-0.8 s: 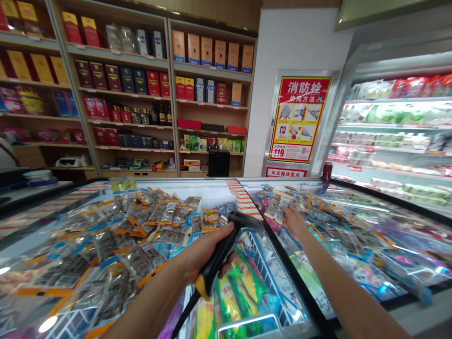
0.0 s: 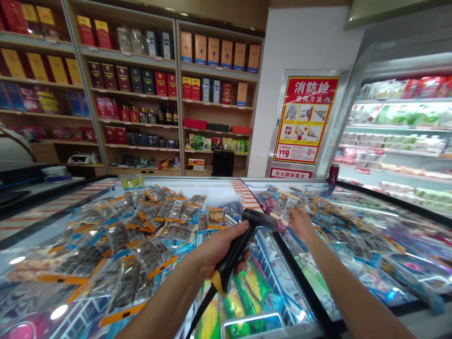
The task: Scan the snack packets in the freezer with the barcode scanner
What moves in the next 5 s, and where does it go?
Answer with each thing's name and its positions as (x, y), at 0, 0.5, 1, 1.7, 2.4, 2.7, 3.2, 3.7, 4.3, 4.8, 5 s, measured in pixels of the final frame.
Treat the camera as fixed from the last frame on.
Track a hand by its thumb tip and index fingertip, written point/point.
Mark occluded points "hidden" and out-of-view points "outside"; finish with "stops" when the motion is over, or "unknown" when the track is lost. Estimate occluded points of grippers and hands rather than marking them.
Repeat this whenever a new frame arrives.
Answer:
black and yellow barcode scanner: (238, 247) (234, 250) (234, 249) (231, 247) (229, 246) (228, 247) (226, 245) (170, 228) (141, 228) (204, 224) (217, 228)
orange-edged clear snack packet: (285, 208) (285, 208) (286, 208) (286, 207) (286, 207) (286, 207) (286, 206) (255, 212) (215, 218) (225, 219) (225, 219)
left hand: (247, 220)/(253, 242) (243, 222)/(251, 245) (241, 223)/(250, 245) (240, 221)/(247, 242) (238, 222)/(245, 242) (237, 222)/(245, 242) (237, 221)/(241, 242) (179, 206)/(181, 226) (150, 210)/(151, 224) (210, 205)/(214, 218) (224, 207)/(227, 221)

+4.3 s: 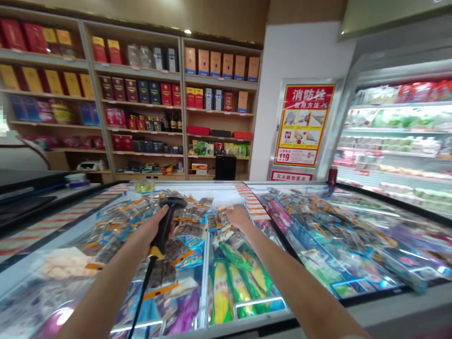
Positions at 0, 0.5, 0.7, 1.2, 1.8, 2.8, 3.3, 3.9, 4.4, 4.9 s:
black and yellow barcode scanner: (165, 224) (217, 221) (228, 224) (226, 229) (232, 235) (242, 244) (242, 246) (242, 247) (241, 233) (245, 233)
orange-edged clear snack packet: (225, 217) (238, 212) stops
blue-edged clear snack packet: hidden hidden hidden (307, 221) (292, 210) (278, 212) (279, 212) (281, 211) (284, 209) (285, 210)
left hand: (172, 209)/(173, 222) (222, 205)/(225, 216) (233, 207)/(236, 219) (232, 211)/(235, 224) (239, 215)/(243, 231) (249, 223)/(249, 243) (251, 225)/(250, 244) (250, 224)/(251, 242) (250, 212)/(252, 229) (253, 213)/(257, 231)
right hand: (227, 209)/(229, 211) (302, 215)/(301, 209) (317, 224)/(320, 217) (309, 225)/(302, 226) (297, 206)/(291, 207) (286, 206)/(281, 203) (287, 207)/(282, 203) (287, 206)/(282, 204) (291, 206)/(286, 203) (293, 206)/(288, 204)

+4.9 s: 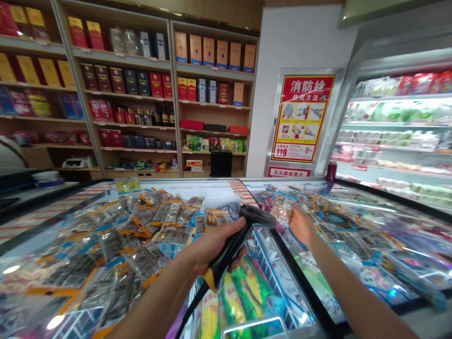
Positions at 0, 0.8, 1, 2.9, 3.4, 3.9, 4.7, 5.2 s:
black and yellow barcode scanner: (234, 244) (236, 239) (236, 239) hidden hidden (228, 265) (231, 258) (230, 261)

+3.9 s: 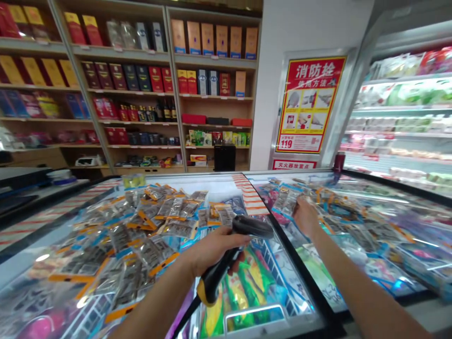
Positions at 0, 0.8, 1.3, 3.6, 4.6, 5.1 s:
black and yellow barcode scanner: (227, 257) (230, 250) (229, 253) (176, 229) (220, 239) (220, 249)
blue-edged clear snack packet: (286, 201) (284, 203) (284, 203) (224, 215) hidden hidden
left hand: (249, 237)/(244, 246) (252, 229)/(244, 239) (252, 228)/(244, 239) (192, 206)/(190, 220) (240, 217)/(233, 230) (241, 225)/(235, 236)
right hand: (294, 197)/(293, 195) (294, 196)/(288, 198) (294, 198)/(290, 197) (262, 199)/(260, 196) (297, 206)/(304, 206) (299, 203)/(302, 201)

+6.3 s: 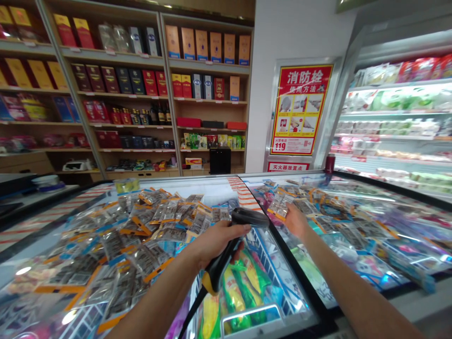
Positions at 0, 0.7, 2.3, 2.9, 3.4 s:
black and yellow barcode scanner: (227, 249) (227, 245) (226, 230) (290, 216) (309, 259)
orange-edged clear snack packet: (280, 204) (280, 206) hidden (259, 228) (237, 207)
left hand: (252, 226)/(244, 238) (249, 222)/(242, 234) (242, 208)/(237, 219) (264, 214)/(260, 209) (231, 212)/(230, 211)

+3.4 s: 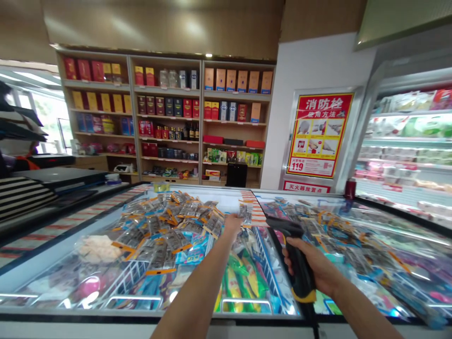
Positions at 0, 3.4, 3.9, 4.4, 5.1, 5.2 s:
black and yellow barcode scanner: (297, 259) (230, 222) (227, 225) (239, 240) stops
orange-edged clear snack packet: (245, 214) (195, 224) stops
left hand: (240, 218)/(240, 217) (233, 212)/(237, 220) (232, 212)/(237, 222) (247, 225)/(248, 241) stops
right hand: (285, 239)/(286, 247) (300, 229)/(303, 232) (289, 224)/(290, 225) (295, 212)/(293, 211) (292, 212)/(290, 212) (292, 213)/(290, 212)

